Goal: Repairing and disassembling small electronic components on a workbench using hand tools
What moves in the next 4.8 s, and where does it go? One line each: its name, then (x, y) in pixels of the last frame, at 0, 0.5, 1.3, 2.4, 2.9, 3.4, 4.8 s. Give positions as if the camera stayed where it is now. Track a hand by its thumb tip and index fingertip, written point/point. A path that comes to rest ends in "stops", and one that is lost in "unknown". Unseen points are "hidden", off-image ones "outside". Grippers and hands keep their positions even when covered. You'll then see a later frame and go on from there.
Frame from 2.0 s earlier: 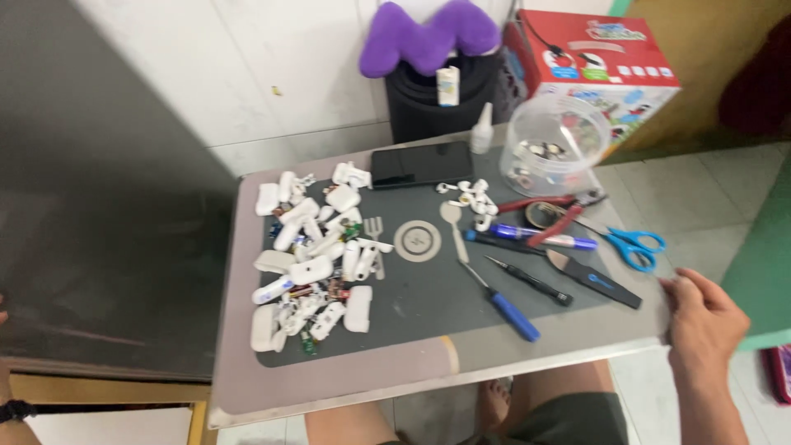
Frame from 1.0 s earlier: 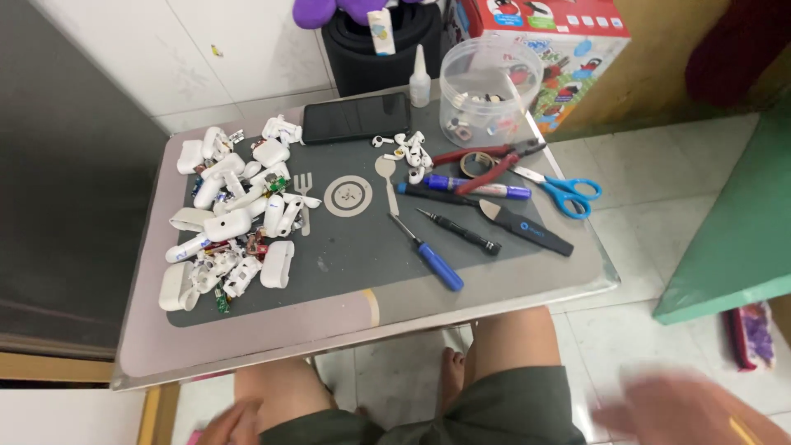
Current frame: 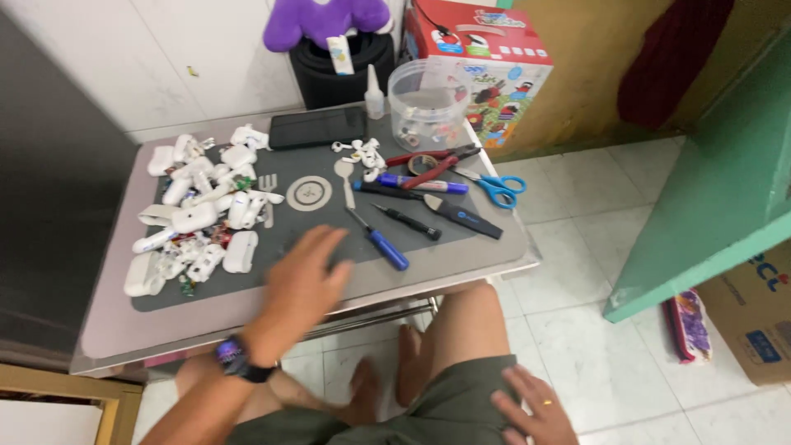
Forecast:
black pry tool with metal blade: (462, 216) (462, 216) (462, 216) (462, 216) (462, 212) (470, 232) (492, 206)
white earbud: (371, 174) (371, 174) (371, 170) (335, 246) (324, 243) (319, 250) (297, 239)
blue-handled screwdriver: (382, 244) (397, 237) stops
left hand: (347, 266)/(344, 234) (398, 264)/(403, 230) (358, 180)/(347, 185) (336, 249)/(333, 241) (328, 248)/(329, 234) (324, 257)/(323, 245) (294, 241)/(295, 234)
right hand: (508, 428)/(498, 394) (525, 363)/(524, 375) (403, 351)/(419, 354) (493, 195)/(489, 199) (469, 209)/(472, 198) (467, 233)/(461, 213) (480, 213)/(490, 198)

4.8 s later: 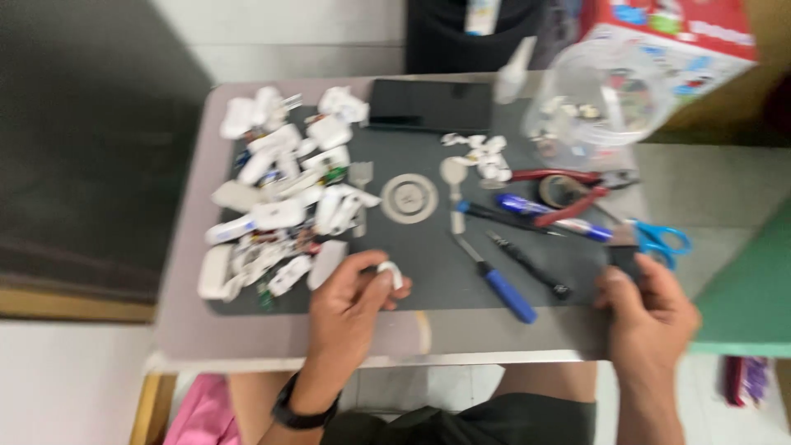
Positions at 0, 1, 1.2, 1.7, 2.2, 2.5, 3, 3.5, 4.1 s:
black pry tool with metal blade: (624, 260) (595, 264) (593, 267) (593, 266) (614, 263) (618, 261) (636, 274) (454, 298) (450, 281)
white earbud: (391, 272) (379, 275) (376, 273) (378, 275) (412, 286) (408, 287) (403, 290) (397, 293) (415, 289)
left hand: (387, 275)/(388, 262) (392, 276)/(382, 248) (389, 281)/(376, 245) (382, 282)/(383, 256) (409, 289)/(420, 276) (429, 302)/(435, 273) (398, 291)/(401, 269) (409, 291)/(404, 283) (409, 294)/(415, 285)
right hand: (613, 272)/(631, 256) (595, 277)/(601, 256) (593, 276)/(596, 259) (594, 276)/(600, 259) (606, 275)/(613, 255) (606, 273)/(617, 260) (613, 280)/(610, 290) (426, 314)/(428, 300) (426, 300)/(427, 305)

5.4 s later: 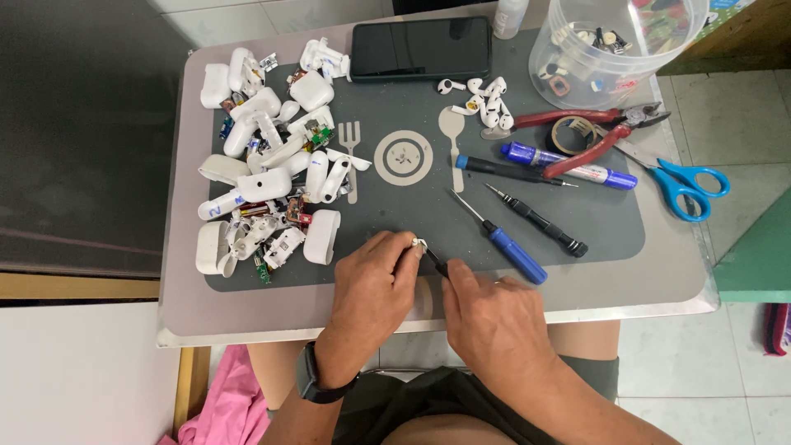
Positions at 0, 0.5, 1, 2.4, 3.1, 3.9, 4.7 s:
black pry tool with metal blade: (440, 265) (449, 254) (579, 248) (693, 224) (485, 292) (443, 252) (447, 257)
white earbud: (419, 245) (421, 243) (432, 242) hidden (428, 105) stops
white earbud: (449, 87) (449, 87) (449, 87) hidden (416, 220) (416, 233) (421, 236)
left hand: (415, 246)/(413, 253) (417, 248)/(419, 246) (429, 249)/(428, 239) (464, 93)/(460, 105) (434, 225)/(423, 236) (426, 240)/(421, 225) (413, 233)/(415, 228)
right hand: (455, 279)/(460, 286) (454, 277)/(457, 259) (582, 270)/(576, 262) (688, 236)/(663, 276) (485, 302)/(479, 281) (448, 268)/(452, 260) (451, 275)/(451, 258)

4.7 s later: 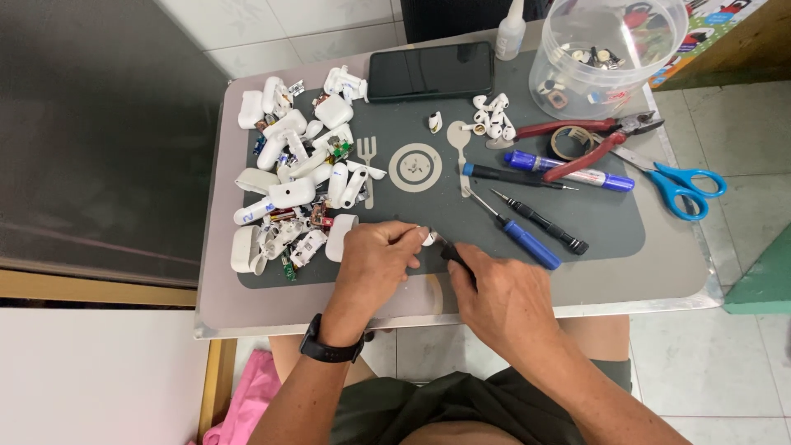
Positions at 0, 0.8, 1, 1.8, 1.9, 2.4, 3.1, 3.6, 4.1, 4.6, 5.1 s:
black pry tool with metal blade: (452, 255) (454, 256) (455, 255) (443, 253) (447, 252) (707, 205) (705, 208) (696, 212) stops
white earbud: (429, 237) (429, 238) (428, 236) (431, 238) (425, 238) hidden hidden (442, 115) stops
opened white earbud: (476, 129) (476, 129) (476, 129) (476, 129) (476, 129) (476, 129) (481, 137) (469, 136) (459, 119) hidden hidden
left hand: (421, 233)/(424, 230) (421, 226)/(425, 233) (423, 226)/(427, 235) (425, 232)/(422, 245) (422, 230)/(419, 242) (426, 159)/(418, 172) (460, 145)/(456, 150) (451, 139)/(435, 156) (446, 122)/(436, 131) (455, 140)/(459, 154) (484, 143)/(499, 135)
right hand: (456, 270)/(456, 256) (456, 266)/(460, 266) (457, 267)/(462, 271) (446, 268)/(461, 277) (449, 267)/(464, 275) (695, 215)/(671, 254) (696, 224)/(676, 261) (689, 223)/(669, 260) stops

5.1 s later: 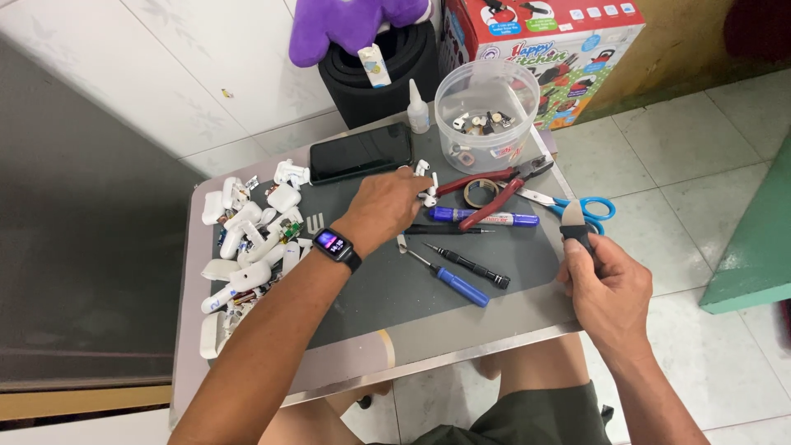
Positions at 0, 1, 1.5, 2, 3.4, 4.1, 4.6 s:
black pry tool with metal blade: (575, 234) (575, 235) (574, 235) (574, 236) (414, 311) (408, 307) (407, 304)
white earbud: (429, 199) (450, 206) (460, 210) (459, 201) (376, 294) stops
left hand: (412, 202)/(424, 193) (448, 202)/(435, 204) (447, 206)/(450, 208) (448, 207)/(444, 206) (375, 294)/(378, 303) (383, 291)/(379, 298) (384, 289)/(375, 299)
right hand: (574, 248)/(565, 280) (573, 249)/(566, 282) (575, 249)/(563, 253) (575, 247)/(564, 252) (416, 320)/(426, 326) (411, 315)/(431, 328) (411, 313)/(431, 331)

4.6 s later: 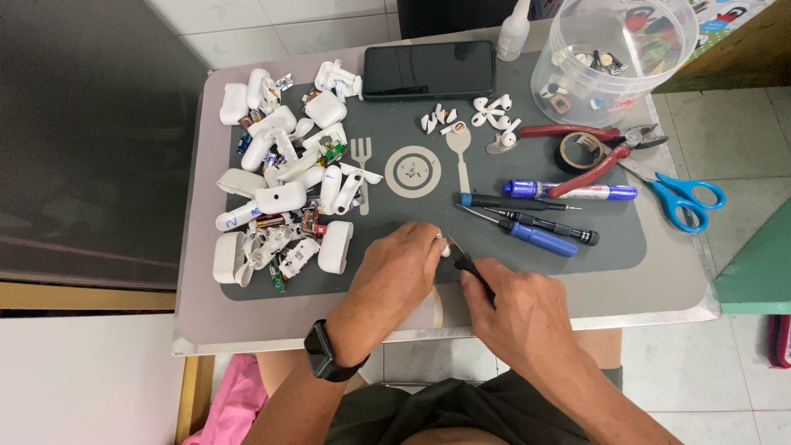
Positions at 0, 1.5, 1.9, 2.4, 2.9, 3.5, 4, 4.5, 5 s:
black pry tool with metal blade: (467, 266) (566, 260) (550, 268) (554, 270) (502, 269) (478, 278) (473, 275) (478, 275) (471, 275)
white earbud: (444, 246) (445, 214) (441, 190) (437, 163) (433, 138) stops
white earbud: (509, 136) (509, 136) (509, 136) (503, 141) (443, 254) (451, 257) stops
left hand: (443, 243)/(430, 253) (432, 210)/(417, 234) (490, 134)/(485, 117) (472, 162)/(489, 143) (443, 253)/(438, 246) (445, 253)/(446, 250) (452, 254)/(448, 256) stops
right hand: (471, 276)/(492, 301) (560, 269)/(546, 284) (549, 278)/(558, 313) (551, 280)/(580, 313) (501, 278)/(504, 287) (480, 285)/(494, 306) (477, 285)/(490, 304) (481, 286)/(494, 309) (475, 281)/(487, 302)

